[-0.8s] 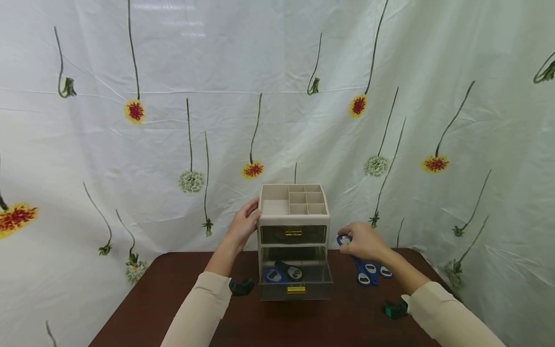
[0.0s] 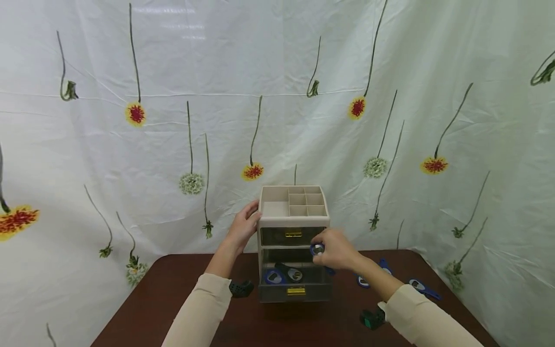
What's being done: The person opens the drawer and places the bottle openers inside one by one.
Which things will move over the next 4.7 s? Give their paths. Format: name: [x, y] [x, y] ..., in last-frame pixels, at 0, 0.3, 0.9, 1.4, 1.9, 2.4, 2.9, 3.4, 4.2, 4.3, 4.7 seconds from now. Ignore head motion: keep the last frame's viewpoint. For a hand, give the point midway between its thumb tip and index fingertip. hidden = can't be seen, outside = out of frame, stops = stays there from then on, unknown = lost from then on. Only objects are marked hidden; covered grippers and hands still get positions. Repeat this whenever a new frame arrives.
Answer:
smoky plastic drawer with gold handle: [296, 286] [296, 286] [296, 286] [296, 286] [296, 286] [296, 286] [296, 285] [295, 280] [294, 272] [294, 271] [293, 268]
blue bottle opener: [319, 253] [312, 255] [310, 267] [310, 267] [310, 267] [310, 267] [310, 267] [310, 267] [310, 267] [310, 267] hidden
right hand: [302, 251] [295, 254] [293, 252] [294, 255] [293, 274] [282, 297] [282, 291] [280, 284] [281, 276] [280, 275] [279, 270]

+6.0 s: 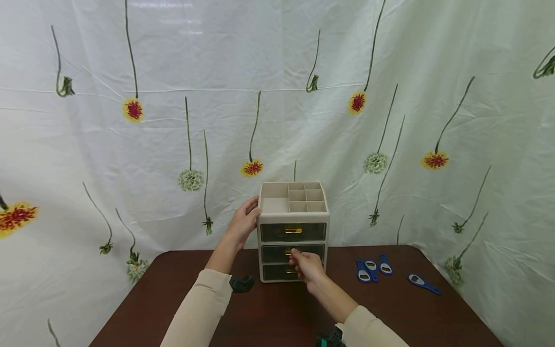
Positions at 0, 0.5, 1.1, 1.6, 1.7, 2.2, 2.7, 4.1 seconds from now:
smoky plastic drawer with gold handle: [291, 272] [291, 272] [291, 272] [292, 271] [292, 272] [292, 273] [292, 277] [293, 287]
right hand: [279, 254] [279, 253] [281, 266] [280, 270] [280, 270] [279, 273] [279, 278] [280, 292]

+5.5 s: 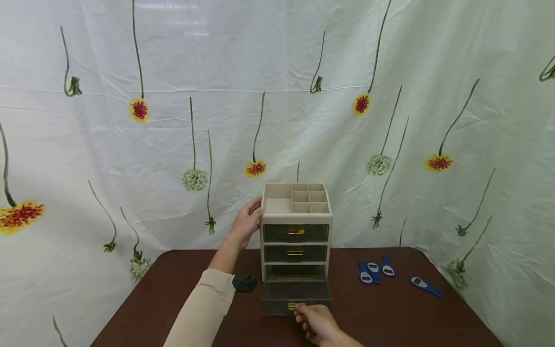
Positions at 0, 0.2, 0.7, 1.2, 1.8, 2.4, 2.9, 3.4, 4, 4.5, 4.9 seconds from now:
blue bottle opener: [425, 285] [425, 285] [425, 285] [425, 285] [425, 285] [425, 285] [425, 285] [425, 285] [419, 282] [416, 279] [413, 274]
right hand: [283, 308] [284, 309] [283, 313] [297, 280] [338, 245] [367, 241] [378, 253] [392, 264] [397, 276] [396, 277] [393, 271]

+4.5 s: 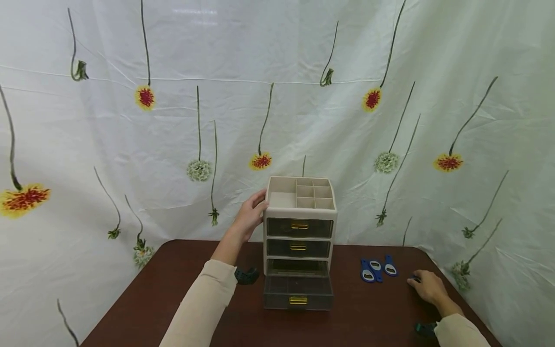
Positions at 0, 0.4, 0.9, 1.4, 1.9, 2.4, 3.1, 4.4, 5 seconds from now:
blue bottle opener: [420, 280] [416, 274] [411, 264] [397, 255] [381, 250] [367, 249] [335, 253] [285, 273] [282, 276]
right hand: [399, 276] [396, 271] [390, 262] [373, 253] [358, 250] [344, 248] [310, 255] [263, 275] [262, 272]

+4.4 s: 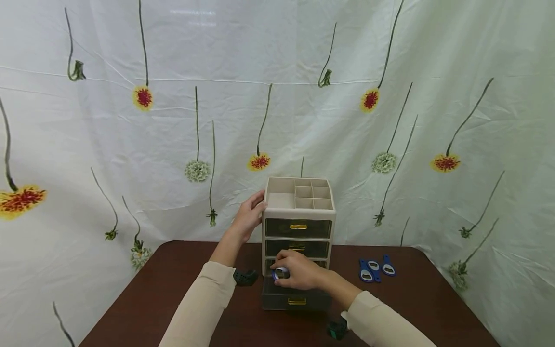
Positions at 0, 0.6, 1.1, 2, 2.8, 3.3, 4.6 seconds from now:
right hand: [261, 275] [261, 273] [274, 267] [301, 258] [325, 250] [346, 244] [377, 265]

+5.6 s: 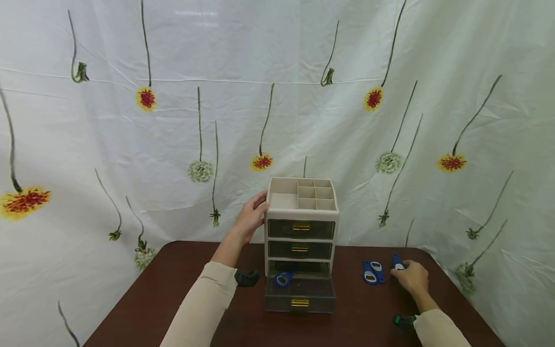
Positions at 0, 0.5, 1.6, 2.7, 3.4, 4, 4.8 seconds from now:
blue bottle opener: [398, 263] [391, 256] [364, 258] [307, 273] [288, 291] stops
right hand: [388, 265] [382, 259] [354, 261] [297, 275] [279, 275] [291, 267] [330, 252]

